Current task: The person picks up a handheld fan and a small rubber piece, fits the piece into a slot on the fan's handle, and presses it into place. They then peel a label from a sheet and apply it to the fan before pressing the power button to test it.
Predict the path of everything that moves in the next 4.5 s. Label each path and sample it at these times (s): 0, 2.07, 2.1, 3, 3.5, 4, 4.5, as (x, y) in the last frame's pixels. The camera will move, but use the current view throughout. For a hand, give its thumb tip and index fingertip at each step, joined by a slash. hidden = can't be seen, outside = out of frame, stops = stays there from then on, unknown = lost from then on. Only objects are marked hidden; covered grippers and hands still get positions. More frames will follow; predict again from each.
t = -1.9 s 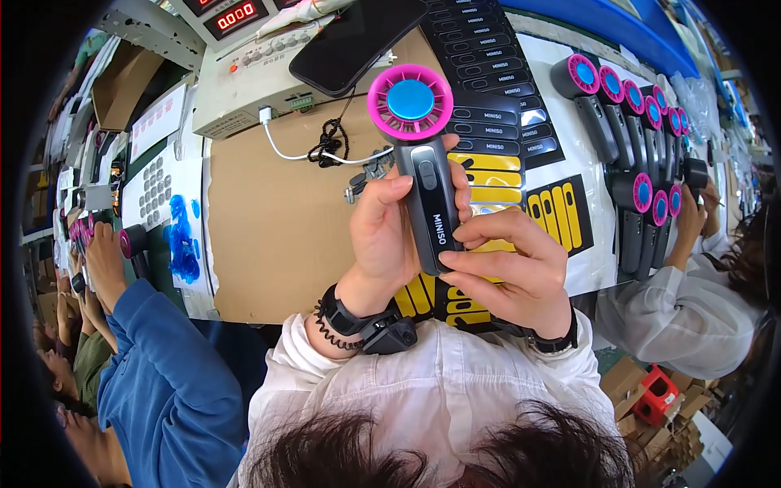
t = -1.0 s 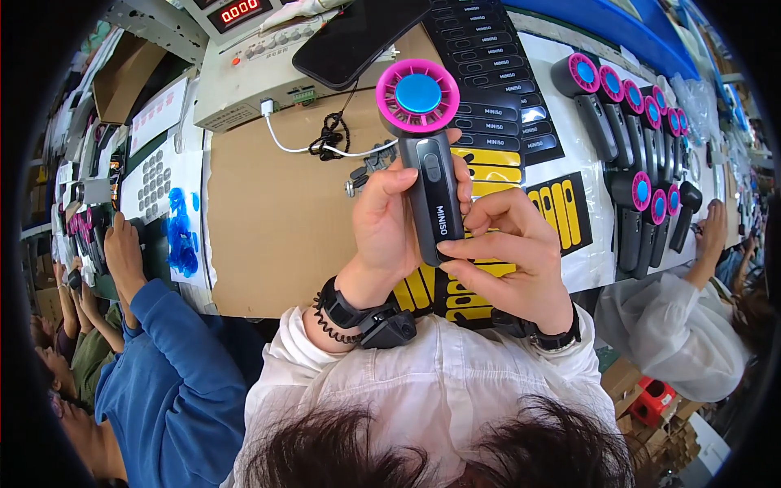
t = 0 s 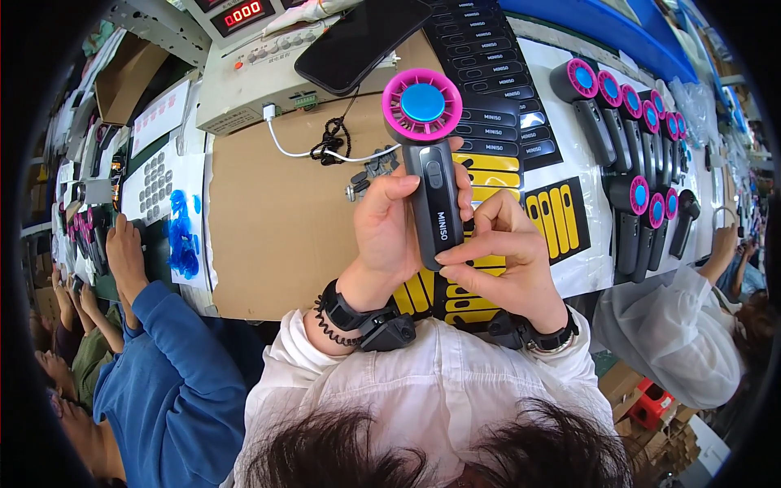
gray handheld fan with pink head: (431, 167) (447, 174) (444, 174) (468, 213) (462, 218) (453, 202) (415, 177)
left hand: (407, 172)/(457, 140) (426, 145)/(471, 166) (424, 144)/(470, 165) (427, 169)/(482, 181) (418, 171)/(460, 188) (414, 166)/(462, 181) (384, 165)/(456, 166)
right hand: (452, 278)/(447, 257) (443, 263)/(479, 148) (447, 268)/(480, 149) (491, 276)/(493, 214) (476, 276)/(464, 224) (495, 286)/(491, 199) (649, 250)/(641, 189)

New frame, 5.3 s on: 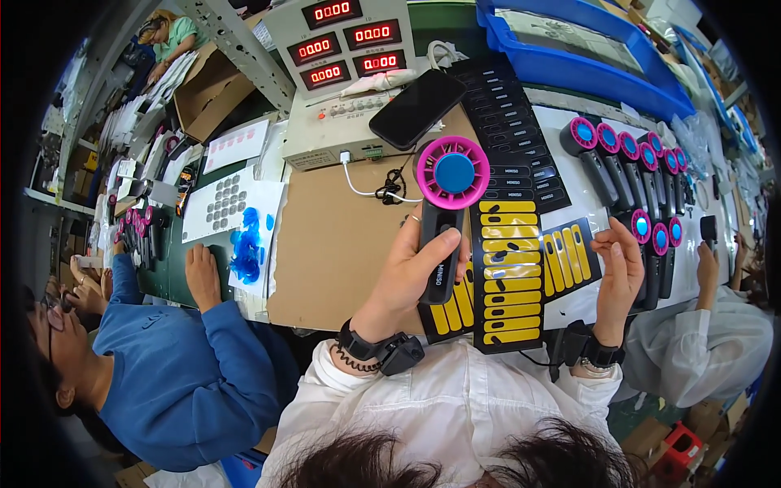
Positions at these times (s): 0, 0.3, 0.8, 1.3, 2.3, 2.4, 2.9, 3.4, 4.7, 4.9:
gray handheld fan with pink head: (445, 220) (442, 222) (428, 219) (427, 221) (417, 222) (414, 223) (303, 223) (322, 217) stops
gray handheld fan with pink head: (631, 251) (631, 251) (631, 251) (631, 251) (631, 251) (631, 251) (635, 255) (581, 232) (469, 215) (469, 214)
left hand: (452, 231)/(455, 200) (452, 240)/(452, 201) (435, 231)/(438, 219) (431, 235)/(443, 216) (411, 221)/(436, 215) (411, 224)/(433, 218) (321, 230)/(298, 210) (351, 219)/(321, 186) (452, 199)/(484, 210) (453, 199)/(487, 210)
right hand: (613, 245)/(611, 220) (639, 251)/(651, 234) (634, 258)/(646, 242) (635, 258)/(646, 242) unknown

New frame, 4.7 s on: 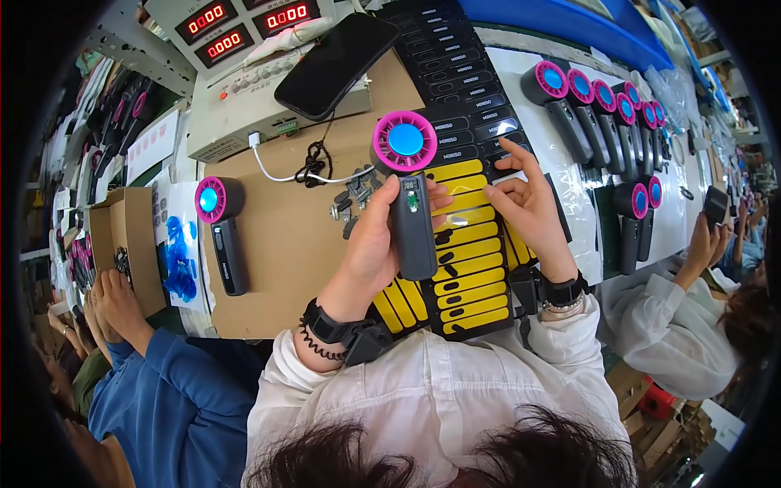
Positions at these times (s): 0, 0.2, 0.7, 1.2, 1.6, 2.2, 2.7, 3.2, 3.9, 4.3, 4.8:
gray handheld fan with pink head: (411, 194) (411, 194) (443, 218) (453, 231) (456, 234) (456, 234) (456, 236) (453, 235) (450, 229) (421, 205) (417, 210)
left hand: (388, 173)/(431, 180) (389, 173)/(435, 180) (420, 192)/(462, 223) (442, 204)/(466, 241) (447, 209)/(464, 239) (445, 206)/(466, 244) (442, 206)/(469, 263) (442, 206)/(464, 247) (436, 204)/(467, 233) (405, 187)/(448, 204) (393, 192)/(430, 214)
right hand: (495, 191)/(503, 148) (499, 197)/(506, 148) (499, 209)/(490, 193) (485, 219)/(481, 205) (490, 222)/(486, 209) (496, 224)/(486, 210) (495, 228)/(487, 218) (487, 225)/(485, 210) (557, 243)/(555, 240) (559, 340)/(556, 331) (573, 303)/(572, 291)

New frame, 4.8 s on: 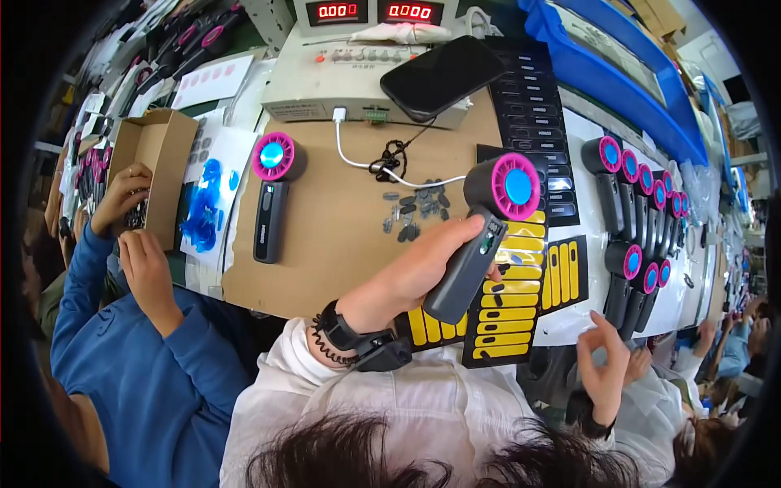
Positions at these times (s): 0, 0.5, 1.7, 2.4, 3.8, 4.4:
gray handheld fan with pink head: (483, 235) (376, 192) (430, 208) (436, 212) (479, 217) (478, 219)
left hand: (469, 212)/(490, 242) (353, 171)/(407, 182) (408, 187)/(458, 202) (413, 189)/(464, 203) (450, 189)/(495, 230) (453, 188)/(495, 229)
right hand: (580, 351)/(582, 340) (468, 240)/(468, 221) (494, 222)/(479, 205) (499, 223)/(496, 207) (493, 234)/(490, 225) (493, 231)/(490, 218)

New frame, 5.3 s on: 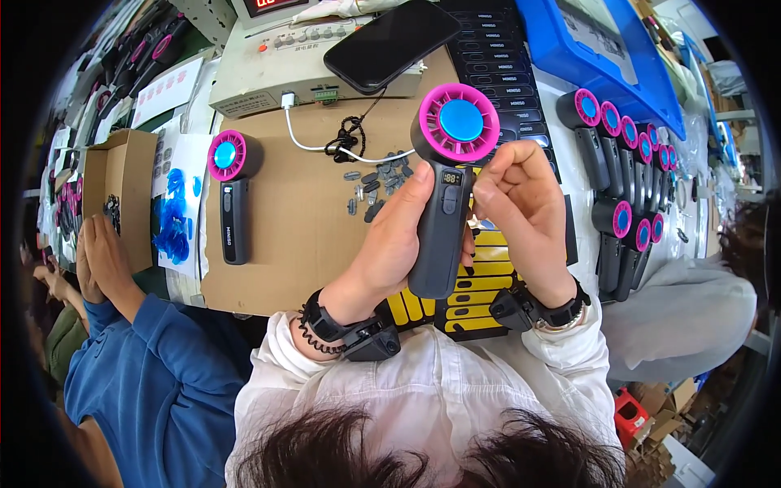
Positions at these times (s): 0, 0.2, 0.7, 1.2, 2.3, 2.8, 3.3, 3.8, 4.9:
gray handheld fan with pink head: (447, 189) (447, 193) (452, 198) (439, 192) (313, 193) (315, 194) (362, 195) (423, 200) (457, 182)
black and yellow label sheet: (484, 232) (484, 232) (484, 232) (484, 232) (484, 232) (484, 232) (484, 232) (500, 236) (517, 255)
small gray oval rubber piece: (450, 200) (450, 205) (453, 209) (437, 205) (309, 206) (313, 208) (359, 206) (423, 207) (459, 195)
left hand: (415, 161)/(468, 200) (415, 163)/(468, 199) (424, 167)/(472, 201) (405, 168)/(470, 192) (272, 179)/(348, 173) (277, 181)/(350, 176) (328, 177)/(389, 184) (406, 176)/(438, 181) (443, 162)/(476, 174)
right hand: (477, 195)/(482, 177) (479, 216)/(473, 189) (483, 225)/(468, 195) (550, 182)/(544, 146) (420, 110)/(397, 41) (397, 115)/(364, 56) (537, 196)/(533, 149) (514, 206)/(528, 160) (505, 195)/(506, 177)

